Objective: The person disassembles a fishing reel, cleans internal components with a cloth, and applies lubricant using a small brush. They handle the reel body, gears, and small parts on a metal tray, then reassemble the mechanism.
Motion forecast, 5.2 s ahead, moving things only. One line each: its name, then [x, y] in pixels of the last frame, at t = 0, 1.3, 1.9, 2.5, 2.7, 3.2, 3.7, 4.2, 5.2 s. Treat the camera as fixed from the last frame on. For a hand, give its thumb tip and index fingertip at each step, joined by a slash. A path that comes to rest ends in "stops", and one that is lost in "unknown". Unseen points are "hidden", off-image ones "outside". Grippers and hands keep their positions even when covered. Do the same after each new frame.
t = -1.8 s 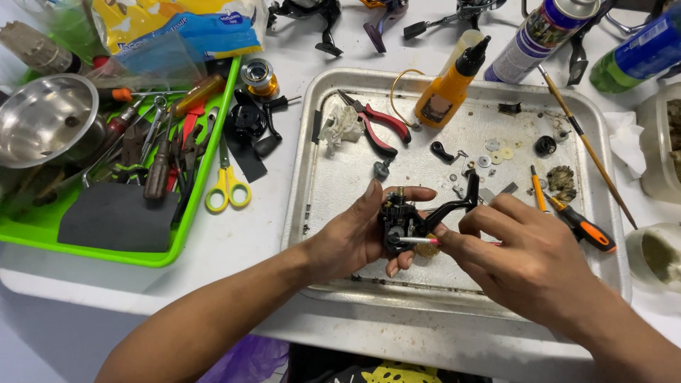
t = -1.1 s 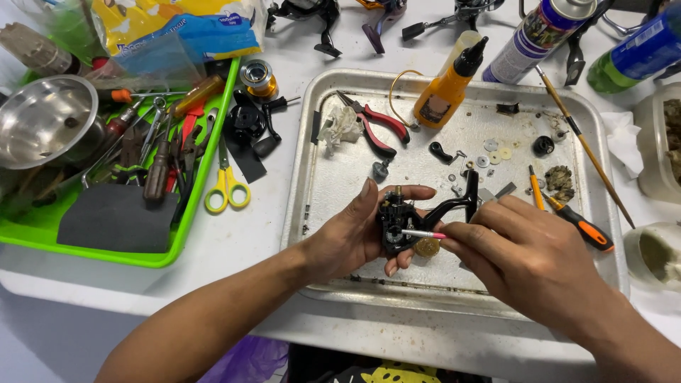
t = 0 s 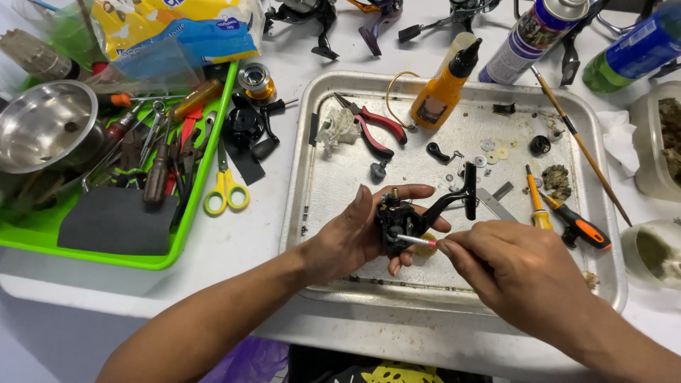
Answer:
black fishing reel body: [400, 224] [357, 183] [336, 170] [347, 184] [347, 183] [349, 192] [350, 197] [350, 204] [350, 204]
small pink-handled brush: [435, 245] [507, 165] [494, 164] [486, 168] [486, 169] [516, 156] [543, 148] [561, 147] [626, 131]
crumpled white cloth: [338, 129] [338, 129] [338, 129] [338, 129] [338, 129] [338, 129] [338, 129] [351, 129] [328, 103]
left hand: [363, 189]/[433, 193] [332, 146]/[385, 148] [358, 150]/[355, 149] [373, 168]/[364, 170] [376, 169]/[350, 141] [384, 178]/[338, 135] [385, 185]/[340, 142] [349, 132]/[336, 119] [305, 86]/[335, 88]
right hand: [444, 249]/[449, 249] [513, 174]/[513, 181] [499, 173]/[494, 176] [491, 178]/[485, 181] [490, 179]/[484, 182] [523, 164]/[512, 169] [547, 159]/[532, 161] [539, 165]/[548, 153] [599, 135]/[612, 132]

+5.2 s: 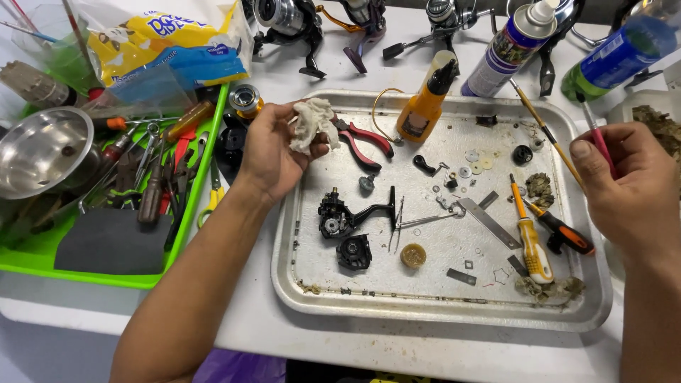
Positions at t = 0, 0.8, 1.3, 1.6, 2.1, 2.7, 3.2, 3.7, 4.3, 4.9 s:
small pink-handled brush: [599, 140] [584, 143] [581, 143] [577, 145] [546, 156] [562, 152] [537, 167] [526, 176] [460, 176] [382, 162]
crumpled white cloth: [313, 123] [306, 125] [320, 119] [317, 117] [302, 104] [302, 111] [308, 116] [315, 122] [315, 140] [315, 161]
left hand: [291, 106]/[322, 106] [305, 110]/[318, 111] [323, 116]/[332, 110] [315, 105]/[325, 110] [303, 100]/[314, 105] [299, 106]/[306, 104] [311, 108]/[317, 132] [315, 124]/[321, 120] [340, 148]/[344, 125] [325, 125]/[321, 107]
right hand: [574, 145]/[587, 141] [563, 149]/[573, 148] [562, 151]/[571, 147] [556, 156]/[566, 152] [531, 164]/[531, 162] [543, 158]/[550, 154] [516, 176]/[522, 169] [508, 183]/[512, 181] [441, 194]/[444, 187] [379, 183]/[376, 177]

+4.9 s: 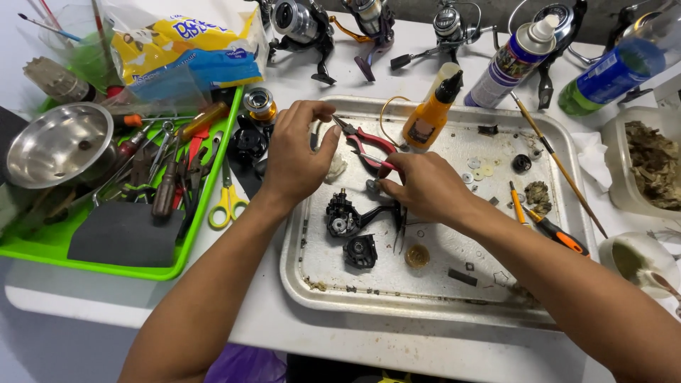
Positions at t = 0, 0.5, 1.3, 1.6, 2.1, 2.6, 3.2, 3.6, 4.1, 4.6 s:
small pink-handled brush: [387, 166] [450, 174] [457, 199] [484, 187] [479, 191] [470, 186] [469, 186] [465, 231] [463, 234] [455, 229]
silver drive gear with shaft: [373, 187] [402, 197] [420, 221] [418, 214] [421, 228] [418, 225] [367, 165] [373, 167] [373, 167] [328, 125]
left hand: [336, 128]/[333, 111] [362, 145]/[363, 142] [416, 229]/[418, 210] [410, 227]/[409, 214] [412, 234]/[415, 223] [410, 234]/[408, 224] [369, 175]/[362, 165] [372, 177]/[366, 169] [370, 177]/[366, 168] [328, 137]/[319, 127]
right hand: [384, 186]/[381, 181] [415, 194]/[412, 187] [434, 215]/[415, 215] [458, 200]/[440, 193] [461, 203]/[440, 202] [475, 190]/[444, 191] [467, 197]/[467, 202] [453, 233]/[475, 241] [449, 237]/[469, 231] [399, 192]/[397, 179]

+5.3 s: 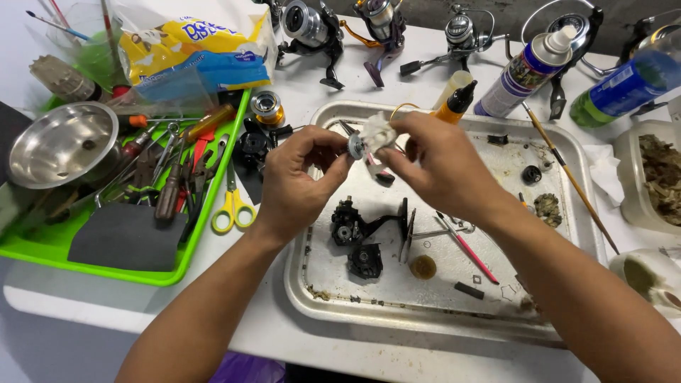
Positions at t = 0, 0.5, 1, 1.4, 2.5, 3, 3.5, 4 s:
crumpled white cloth: [378, 134] [416, 190] [427, 207] [427, 205] [423, 210] [426, 218] [428, 221] [435, 220]
silver drive gear with shaft: [355, 146] [395, 192] [405, 207] [403, 208] [409, 221] [410, 230] [408, 224] [413, 228]
left hand: [348, 155]/[349, 145] [390, 198]/[390, 192] [400, 212]/[404, 203] [399, 213]/[402, 204] [406, 228]/[410, 215] [406, 242]/[410, 236] [407, 229]/[411, 224] [405, 237]/[409, 210]
right hand: [384, 156]/[386, 134] [407, 209]/[408, 186] [416, 217]/[417, 194] [411, 223]/[415, 203] [423, 226]/[415, 219] [432, 232]/[416, 234] [424, 231]/[420, 220] [428, 231]/[424, 223]

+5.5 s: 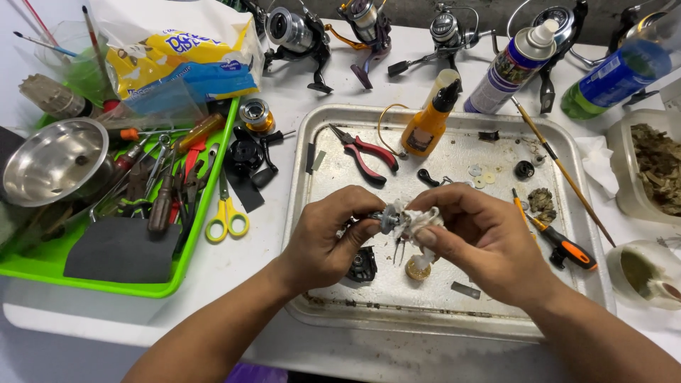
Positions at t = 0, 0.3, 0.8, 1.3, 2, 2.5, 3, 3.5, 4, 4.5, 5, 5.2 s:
small pink-handled brush: [452, 247] [452, 247] [452, 247] [452, 247] [452, 247] [452, 247] [452, 247] [454, 245] [468, 243] [486, 242] [458, 251] [457, 251]
crumpled white cloth: [419, 226] [431, 204] [415, 230] [414, 222] [403, 218] [403, 218] [339, 155] [336, 172] stops
silver drive gear with shaft: [388, 219] [386, 216] [398, 226] [393, 219] [391, 218] [386, 209] [315, 150] [365, 201] [383, 215] [381, 215] [394, 214] [393, 217]
left hand: [378, 224]/[388, 213] [374, 221]/[388, 218] [398, 245]/[390, 227] [396, 230]/[380, 227] [385, 224]/[390, 226] [380, 211]/[379, 205] [300, 147]/[320, 167] [355, 197]/[364, 211] [374, 208]/[376, 235] [372, 213]/[375, 226] [380, 208]/[391, 232] [381, 206]/[388, 236]
right hand: [422, 235]/[411, 209] [446, 224]/[435, 175] [411, 227]/[404, 213] [415, 207]/[403, 205] [404, 230]/[402, 201] [412, 222]/[397, 213] [345, 165]/[344, 139] [453, 250]/[470, 248] [467, 244]/[456, 220] [482, 244]/[461, 237] [453, 251]/[441, 250] [454, 250]/[442, 248]

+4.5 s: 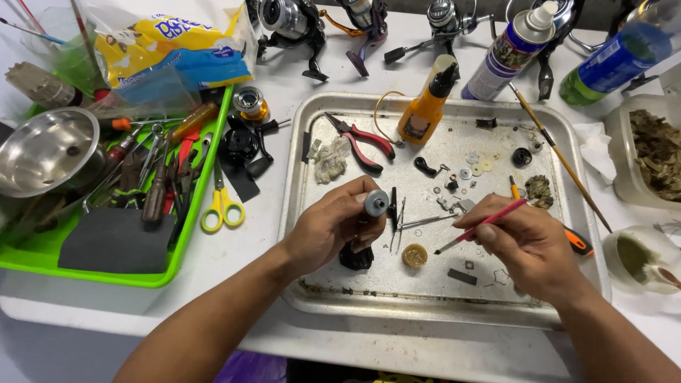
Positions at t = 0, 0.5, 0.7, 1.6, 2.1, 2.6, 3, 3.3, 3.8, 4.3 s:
small pink-handled brush: [482, 224] [454, 235] [453, 236] [452, 233] [512, 204] [473, 205] [485, 199] [476, 215] [475, 208] [477, 205]
silver drive gear with shaft: [377, 202] [391, 201] [389, 204] [393, 209] [406, 238] [407, 246] [406, 248] stops
left hand: [368, 200]/[371, 213] [376, 195]/[388, 220] [377, 193]/[385, 223] [382, 201]/[387, 226] [399, 233]/[392, 248] [401, 241]/[394, 256] [399, 241]/[393, 254] [401, 243]/[392, 255] [396, 247]/[397, 254] [394, 251]/[398, 252]
right hand: [479, 230]/[458, 224] [450, 238]/[437, 237] [450, 236]/[439, 235] [447, 233]/[435, 230] [517, 204]/[499, 198] [477, 207]/[464, 202] [486, 201]/[469, 196] [480, 217]/[461, 213] [480, 211]/[460, 207] [479, 208]/[463, 202]

